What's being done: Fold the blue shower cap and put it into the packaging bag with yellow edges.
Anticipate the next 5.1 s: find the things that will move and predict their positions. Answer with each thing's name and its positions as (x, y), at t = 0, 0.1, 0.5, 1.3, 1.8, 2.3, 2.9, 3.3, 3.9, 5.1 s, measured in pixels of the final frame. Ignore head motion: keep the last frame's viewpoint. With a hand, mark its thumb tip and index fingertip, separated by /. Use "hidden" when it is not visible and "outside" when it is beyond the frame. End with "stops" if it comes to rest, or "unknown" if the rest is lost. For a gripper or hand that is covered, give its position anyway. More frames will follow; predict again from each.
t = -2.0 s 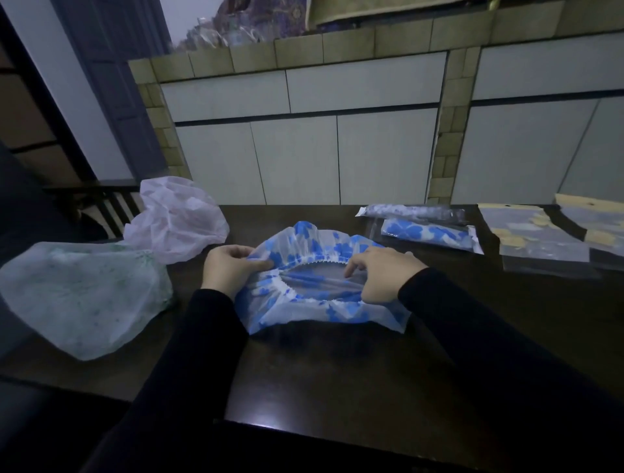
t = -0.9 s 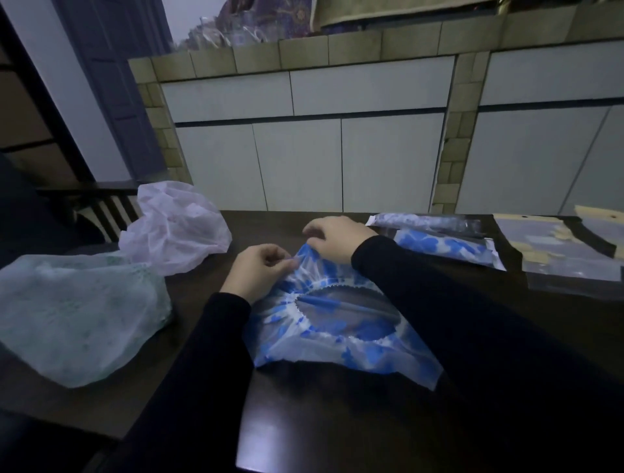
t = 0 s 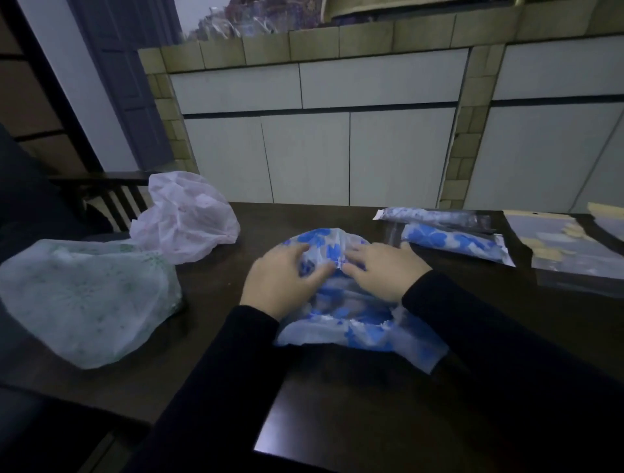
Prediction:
blue floral shower cap: (341, 295) (339, 296) (350, 295) (349, 268) (342, 268) (334, 273) (329, 266) (324, 268) (325, 267) (335, 290)
left hand: (330, 260)/(310, 244) (347, 300)/(317, 255) (318, 273)/(313, 277) (293, 273)/(298, 293) (284, 243)/(280, 253) (269, 256)/(262, 265) (307, 240)/(305, 249) (290, 240)/(279, 254) (333, 263)/(328, 236) (338, 268)/(333, 250)
right hand: (345, 260)/(345, 261) (349, 277)/(348, 257) (372, 255)/(366, 251) (414, 310)/(401, 272) (409, 253)/(401, 257) (402, 257)/(396, 260) (360, 234)/(366, 249) (359, 235)/(369, 248) (342, 234)/(340, 230) (345, 269)/(335, 257)

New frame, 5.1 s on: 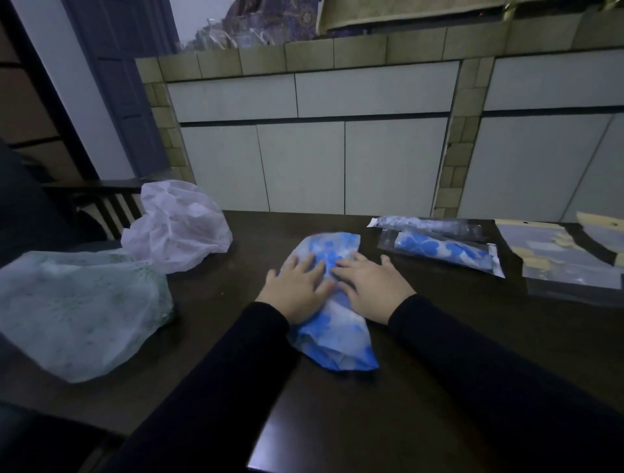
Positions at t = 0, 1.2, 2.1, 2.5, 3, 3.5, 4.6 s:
blue floral shower cap: (329, 300) (339, 302) (340, 298) (341, 284) (324, 272) (321, 272) (319, 276)
left hand: (331, 278)/(327, 260) (309, 246)/(299, 264) (338, 300)/(329, 258) (350, 293)/(339, 262) (350, 299)/(351, 300) (356, 321)/(346, 320) (347, 322)/(342, 326)
right hand: (339, 279)/(329, 267) (354, 273)/(364, 282) (353, 314)/(359, 270) (345, 303)/(360, 272) (412, 314)/(369, 318) (385, 324)/(355, 311) (356, 306)/(363, 305)

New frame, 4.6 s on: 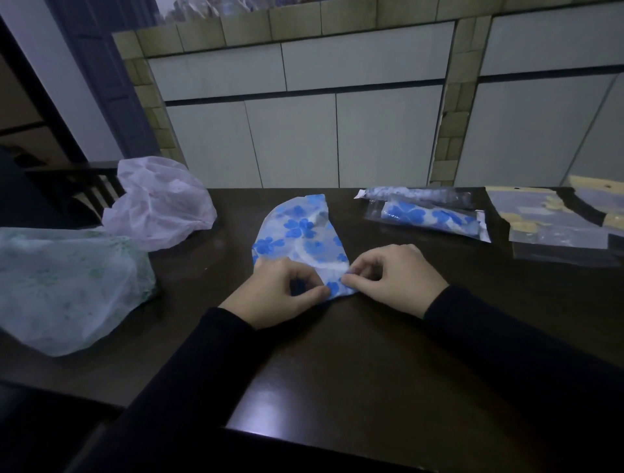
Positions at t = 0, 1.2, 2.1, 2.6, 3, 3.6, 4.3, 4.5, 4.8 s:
blue floral shower cap: (300, 246) (299, 241) (303, 243) (303, 239) (311, 244) (311, 244) (322, 247) stops
left hand: (329, 290)/(324, 295) (316, 280)/(317, 278) (312, 283)/(312, 283) (308, 284)/(310, 284) (300, 274)/(299, 282) (307, 294)/(303, 277) (302, 268)/(295, 277) (304, 267)/(288, 268) (302, 271)/(307, 268)
right hand: (338, 274)/(346, 274) (337, 260)/(336, 265) (330, 269)/(328, 269) (335, 271)/(334, 268) (339, 259)/(339, 265) (332, 276)/(330, 268) (346, 260)/(345, 270) (348, 261)/(347, 264) (346, 264)/(335, 264)

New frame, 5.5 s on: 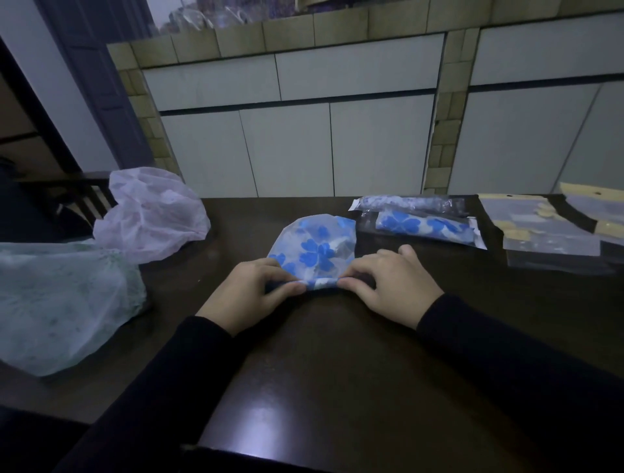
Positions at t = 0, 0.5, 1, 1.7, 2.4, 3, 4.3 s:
blue floral shower cap: (315, 254) (316, 260) (319, 258) (319, 256) (324, 263) (324, 262) (331, 260)
left hand: (306, 286)/(304, 285) (304, 281)/(297, 282) (302, 281)/(309, 280) (303, 285)/(305, 278) (307, 280)/(295, 284) (317, 294)/(310, 270) (312, 267)/(318, 267)
right hand: (336, 273)/(339, 276) (339, 267)/(342, 272) (336, 270)/(329, 268) (335, 273)/(334, 268) (341, 265)/(344, 265) (329, 286)/(333, 266) (337, 259)/(345, 257)

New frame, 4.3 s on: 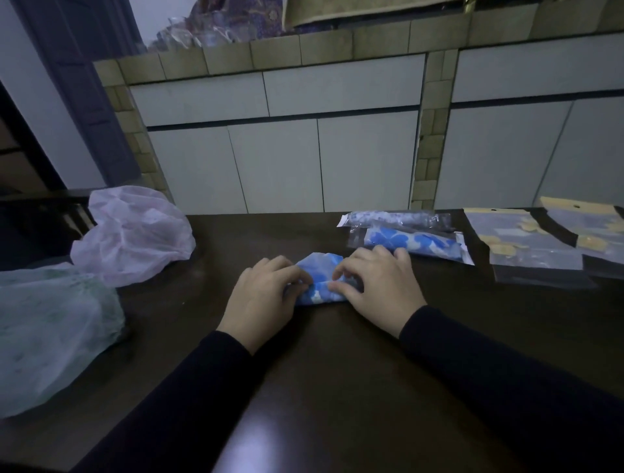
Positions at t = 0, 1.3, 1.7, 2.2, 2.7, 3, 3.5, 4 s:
left hand: (301, 287)/(307, 287) (307, 277)/(304, 278) (308, 280)/(316, 278) (321, 282)/(318, 264) (320, 277)/(316, 274) (317, 269)/(318, 269) (338, 288)/(326, 269) (335, 288)/(329, 272)
right hand: (326, 278)/(334, 275) (337, 274)/(344, 273) (340, 278)/(343, 278) (336, 279)/(336, 265) (342, 263)/(340, 267) (344, 264)/(341, 260) (337, 277)/(333, 262) (339, 278)/(333, 265)

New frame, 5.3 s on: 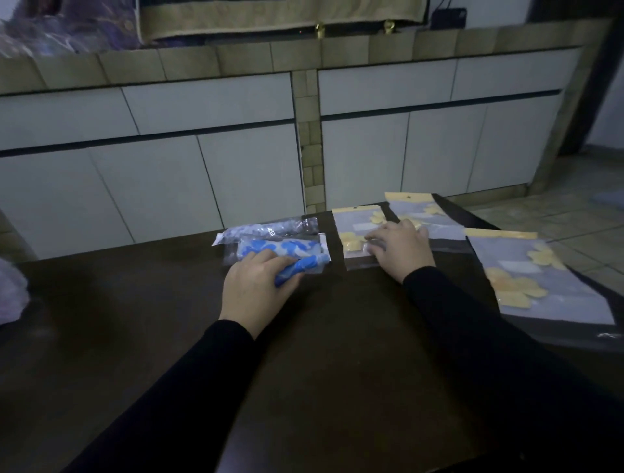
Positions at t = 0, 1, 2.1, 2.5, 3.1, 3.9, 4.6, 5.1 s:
blue floral shower cap: (293, 269) (263, 258) (240, 263) (244, 295) (239, 303) (241, 304) (238, 296) (240, 292)
packaging bag with yellow edges: (365, 234) (350, 241) (336, 309) (340, 306) (329, 303) stops
left hand: (297, 276)/(291, 262) (266, 267)/(257, 255) (246, 267)/(239, 252) (238, 305)/(237, 290) (246, 312)/(245, 301) (239, 306)/(241, 301) (248, 313)/(230, 270) (240, 320)/(230, 258)
right hand: (368, 241)/(366, 230) (321, 262)/(314, 228) (265, 318)/(282, 284) (275, 306)/(282, 290) (271, 298)/(270, 281) (269, 307)/(269, 282) (271, 300)/(272, 271) (252, 300)/(259, 279)

